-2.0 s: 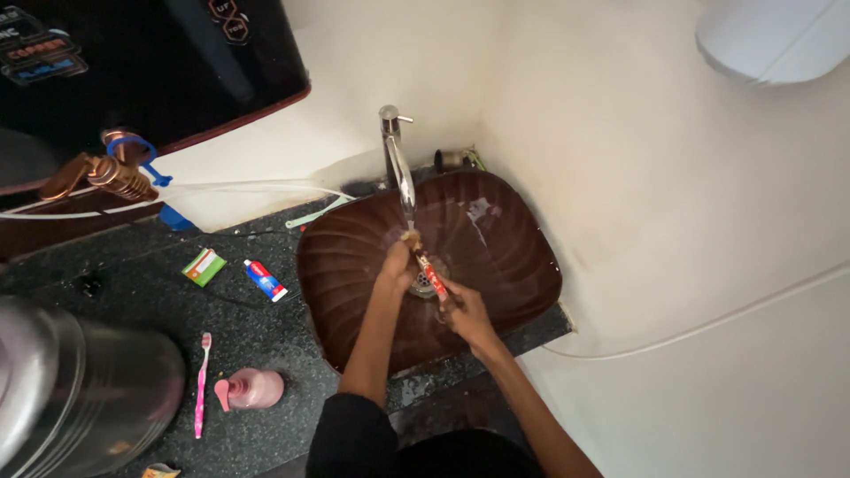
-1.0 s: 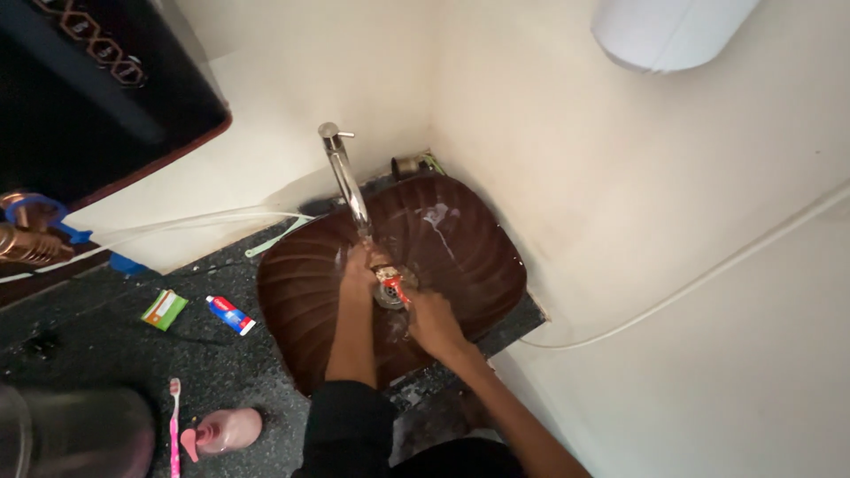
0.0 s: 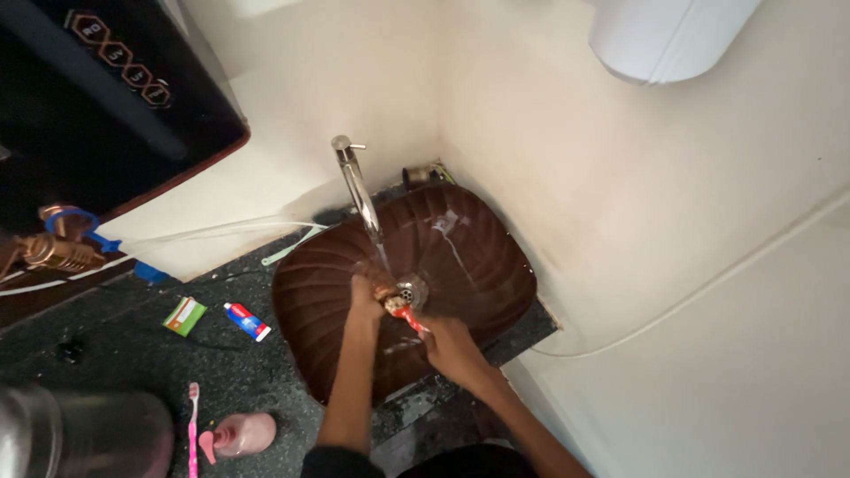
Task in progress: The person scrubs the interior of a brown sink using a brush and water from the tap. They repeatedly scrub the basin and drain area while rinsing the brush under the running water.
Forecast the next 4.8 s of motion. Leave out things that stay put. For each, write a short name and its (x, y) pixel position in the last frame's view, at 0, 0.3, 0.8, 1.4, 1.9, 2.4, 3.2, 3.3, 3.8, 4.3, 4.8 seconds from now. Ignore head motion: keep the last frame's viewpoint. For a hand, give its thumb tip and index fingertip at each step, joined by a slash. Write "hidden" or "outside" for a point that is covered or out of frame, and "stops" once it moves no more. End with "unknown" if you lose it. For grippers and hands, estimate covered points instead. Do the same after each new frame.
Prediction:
paintbrush with red handle: (400, 309) (385, 332) (376, 344) (392, 336) (402, 279) (405, 281) (406, 288) (402, 300) (420, 283) (467, 293) (418, 287)
left hand: (364, 257)/(372, 269) (333, 281)/(344, 306) (333, 294)/(337, 315) (318, 296)/(352, 304) (324, 320)/(351, 321) (340, 311)/(363, 312) (386, 327)/(371, 308) (388, 329)/(371, 308) (383, 323)/(361, 295) (391, 326)/(361, 296) (397, 329)/(366, 295)
right hand: (427, 333)/(412, 310) (414, 359)/(399, 334) (408, 370)/(393, 349) (425, 361)/(408, 334) (425, 301)/(420, 288) (428, 307)/(421, 290) (432, 307)/(433, 307) (434, 311)/(432, 311) (451, 300)/(446, 295) (491, 304)/(488, 297) (449, 304)/(431, 288)

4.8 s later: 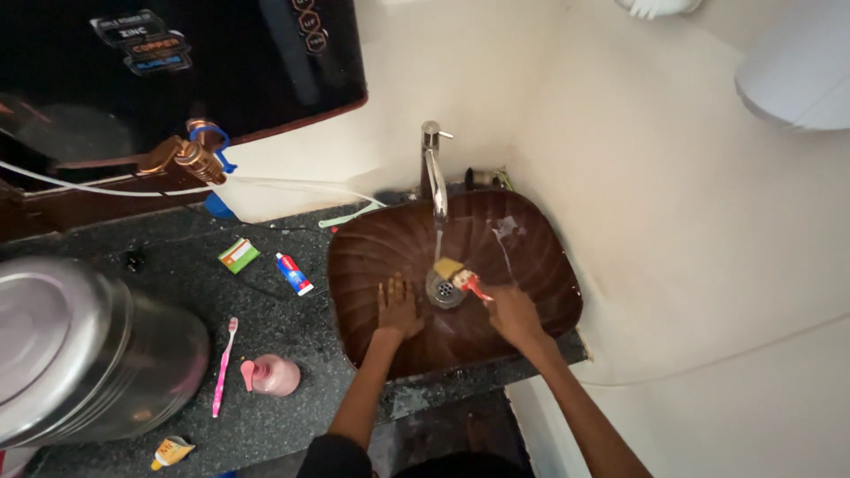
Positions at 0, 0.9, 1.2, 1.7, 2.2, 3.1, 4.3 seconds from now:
paintbrush with red handle: (466, 280) (482, 265) (480, 172) (452, 108) (440, 116) (467, 269) (450, 262)
left hand: (428, 317)/(406, 277) (425, 343)/(411, 335) (421, 338)/(406, 334) (420, 336)/(400, 331) (419, 337)/(398, 329) (423, 340)/(403, 334) (421, 344)/(399, 335)
right hand: (492, 304)/(478, 285) (503, 289)/(502, 269) (517, 186)/(506, 167) (496, 89)/(472, 81) (476, 105)/(455, 97) (490, 288)/(487, 287) (465, 290)/(460, 279)

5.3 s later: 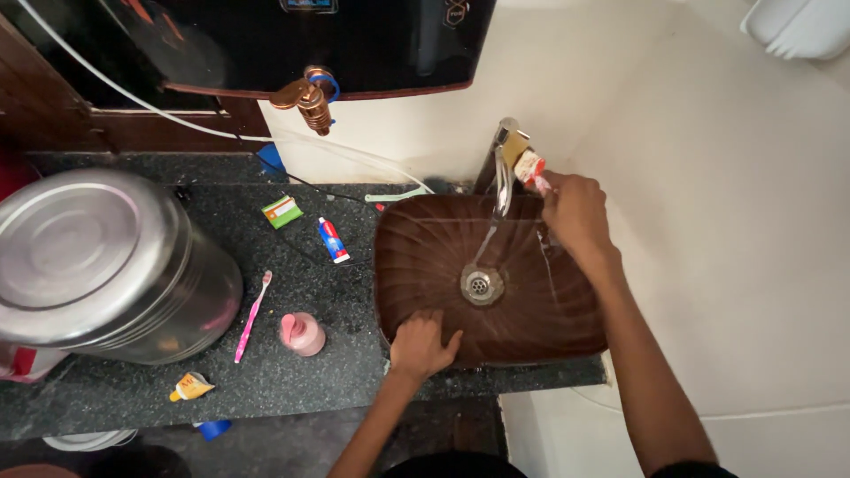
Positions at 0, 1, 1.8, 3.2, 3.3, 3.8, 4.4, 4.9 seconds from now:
paintbrush with red handle: (530, 167) (508, 265) (536, 226) (499, 264) (499, 265) (503, 267) (538, 247) (525, 247)
right hand: (551, 194)/(537, 176) (524, 291)/(524, 272) (557, 262)/(554, 238) (515, 293)/(516, 276) (514, 295)/(516, 276) (517, 300)/(519, 278) (555, 291)/(558, 266) (539, 285)/(541, 261)

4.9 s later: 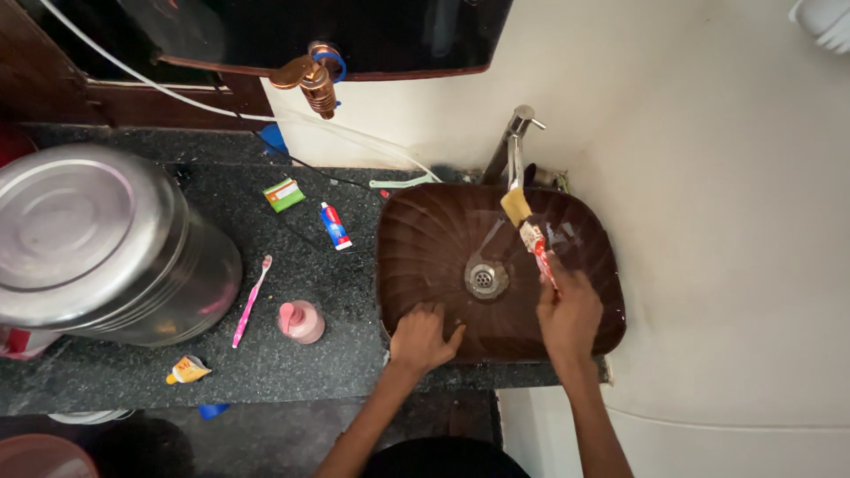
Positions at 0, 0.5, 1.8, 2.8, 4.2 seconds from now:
paintbrush with red handle: (533, 238) (506, 273) (530, 212) (536, 161) (506, 261)
left hand: (460, 327)/(437, 316) (461, 326)/(437, 313) (492, 151)/(512, 162) (510, 120)/(527, 136) (492, 228)/(498, 224)
right hand: (546, 277)/(549, 252) (513, 307)/(516, 302) (551, 251)/(544, 229) (545, 214)/(548, 175) (519, 311)/(521, 282)

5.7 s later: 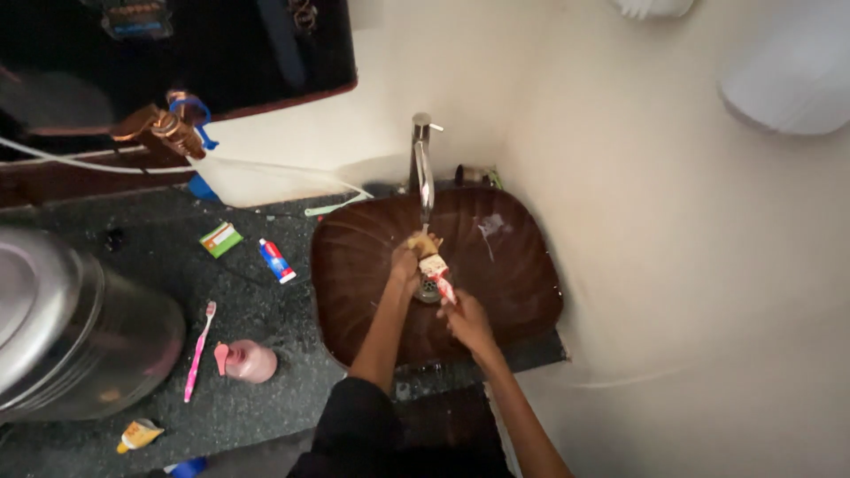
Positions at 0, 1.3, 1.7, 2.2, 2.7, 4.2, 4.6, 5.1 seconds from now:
left hand: (418, 241)/(426, 235) (411, 232)/(426, 234) (427, 237)/(433, 237) (425, 237)/(432, 246) (390, 226)/(431, 240) (377, 219)/(434, 227) stops
right hand: (447, 305)/(444, 306) (450, 300)/(449, 287) (445, 297)/(446, 281) (444, 302)/(442, 290) (448, 302)/(449, 292) (449, 299)/(450, 288) stops

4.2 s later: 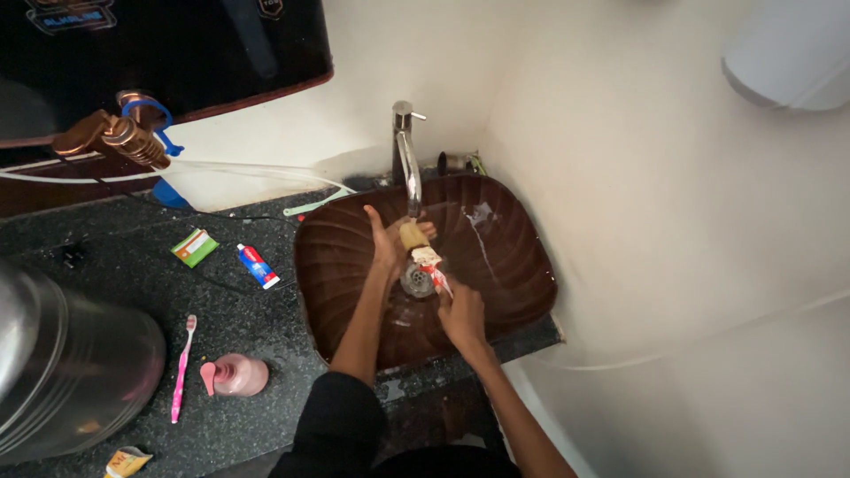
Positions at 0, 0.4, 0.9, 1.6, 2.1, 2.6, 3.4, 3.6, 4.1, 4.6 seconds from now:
paintbrush with red handle: (426, 258) (430, 256) (429, 257) (429, 136) (413, 111) (420, 143) (426, 256) (426, 254) (430, 256) (457, 129)
left hand: (363, 210)/(423, 215) (362, 210)/(412, 212) (367, 205)/(415, 213) (376, 169)/(416, 172) (330, 220)/(376, 221) (354, 205)/(395, 207) (363, 214)/(407, 214) (363, 214)/(402, 214) (371, 216)/(415, 218) (359, 214)/(412, 213)
right hand: (442, 289)/(443, 278) (444, 288)/(448, 274) (443, 290)/(447, 272) (468, 169)/(455, 144) (447, 122)/(435, 113) (462, 163)/(447, 145) (443, 287)/(446, 273) (445, 284)/(446, 269) (459, 290)/(449, 269) (497, 168)/(490, 141)

